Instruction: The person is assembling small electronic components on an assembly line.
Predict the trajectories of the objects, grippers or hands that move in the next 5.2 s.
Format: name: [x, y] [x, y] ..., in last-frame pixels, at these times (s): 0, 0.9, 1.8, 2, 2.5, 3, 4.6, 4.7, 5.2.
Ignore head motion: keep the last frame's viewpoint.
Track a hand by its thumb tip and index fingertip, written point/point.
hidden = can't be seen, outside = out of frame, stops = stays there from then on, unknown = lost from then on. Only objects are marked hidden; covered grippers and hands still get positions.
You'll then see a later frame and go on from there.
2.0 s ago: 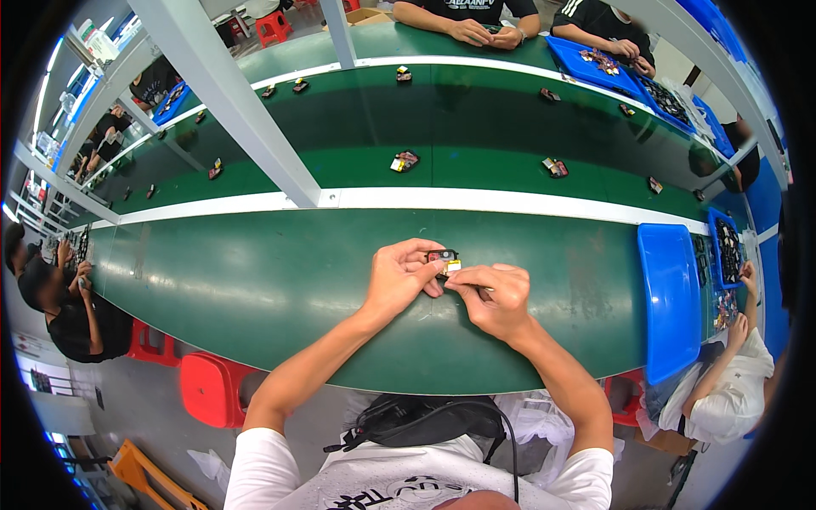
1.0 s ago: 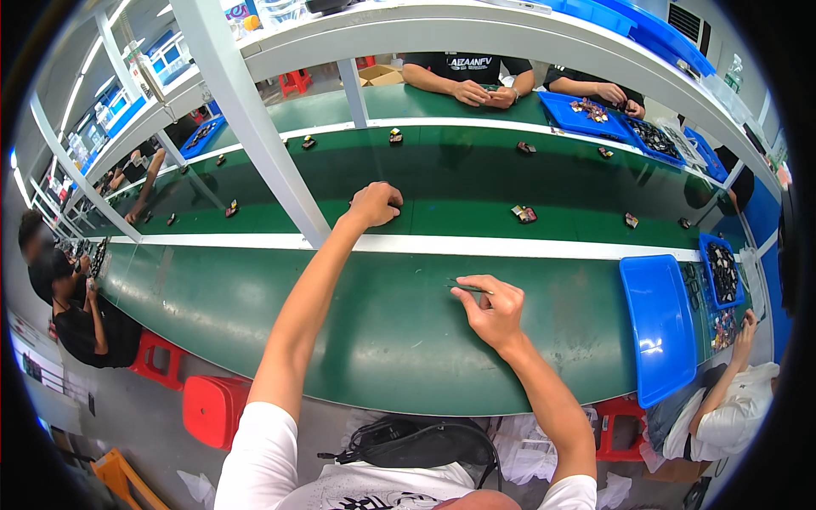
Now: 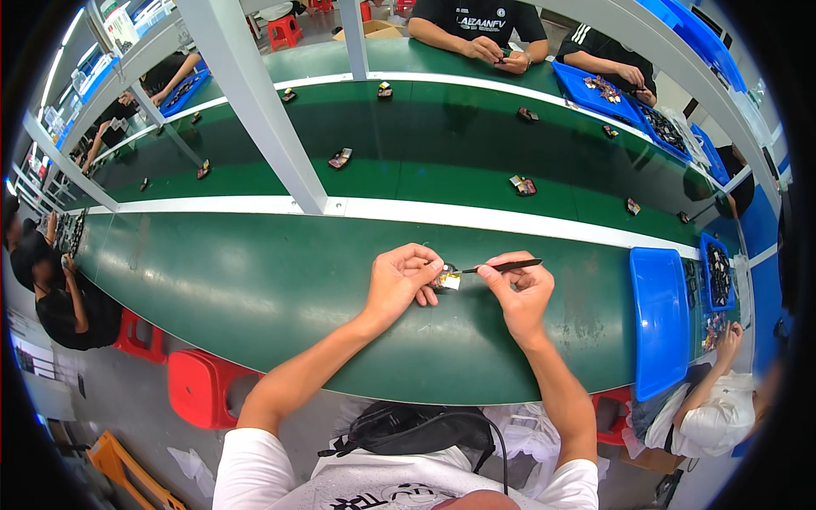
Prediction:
small black electronic module with battery: [446, 278] [443, 270] [447, 265] [446, 264] [443, 263] [445, 266] [458, 265] [461, 263] [453, 273]
black tweezers: [502, 266] [491, 271] [490, 280] [490, 280] [490, 278] [485, 290] [491, 279] [495, 278] [485, 282]
right hand: [482, 268]/[490, 263] [470, 276]/[478, 272] [467, 280]/[471, 277] [467, 280]/[472, 277] [466, 280]/[474, 273] [461, 287]/[465, 282] [469, 267]/[463, 273] [473, 263]/[468, 269] [461, 272]/[462, 277]

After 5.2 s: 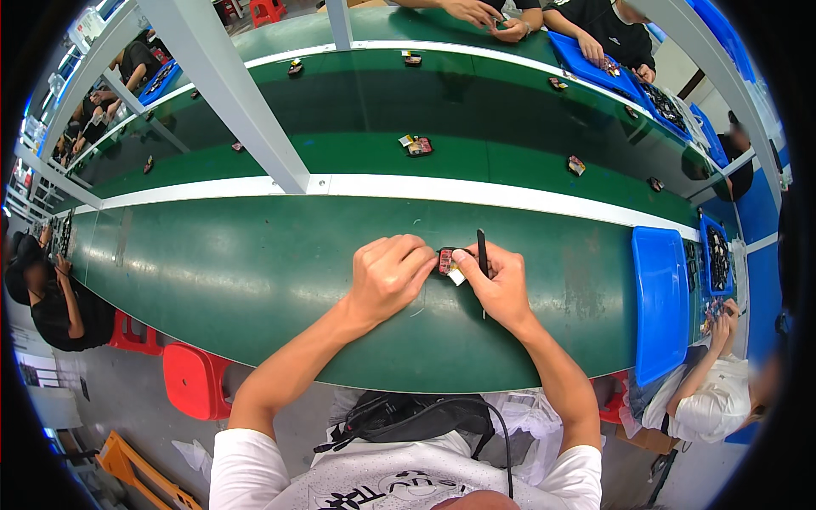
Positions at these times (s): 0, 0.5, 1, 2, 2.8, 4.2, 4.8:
small black electronic module with battery: [451, 263] [459, 252] [455, 252] [456, 140] [427, 130] stops
small black electronic module with battery: [417, 147] [417, 147] [417, 147] [417, 147] [374, 147] [432, 249] [441, 250]
left hand: [431, 257]/[427, 257] [427, 242]/[427, 236] [430, 246]/[431, 235] [450, 131]/[447, 131] [369, 136]/[341, 146] [431, 248]/[435, 239] [435, 257]/[439, 238]
right hand: [458, 253]/[459, 259] [469, 246]/[466, 248] [463, 250]/[462, 243] [467, 241]/[468, 244] [462, 244]/[464, 247] [469, 260]/[472, 250] [468, 257]/[474, 251]

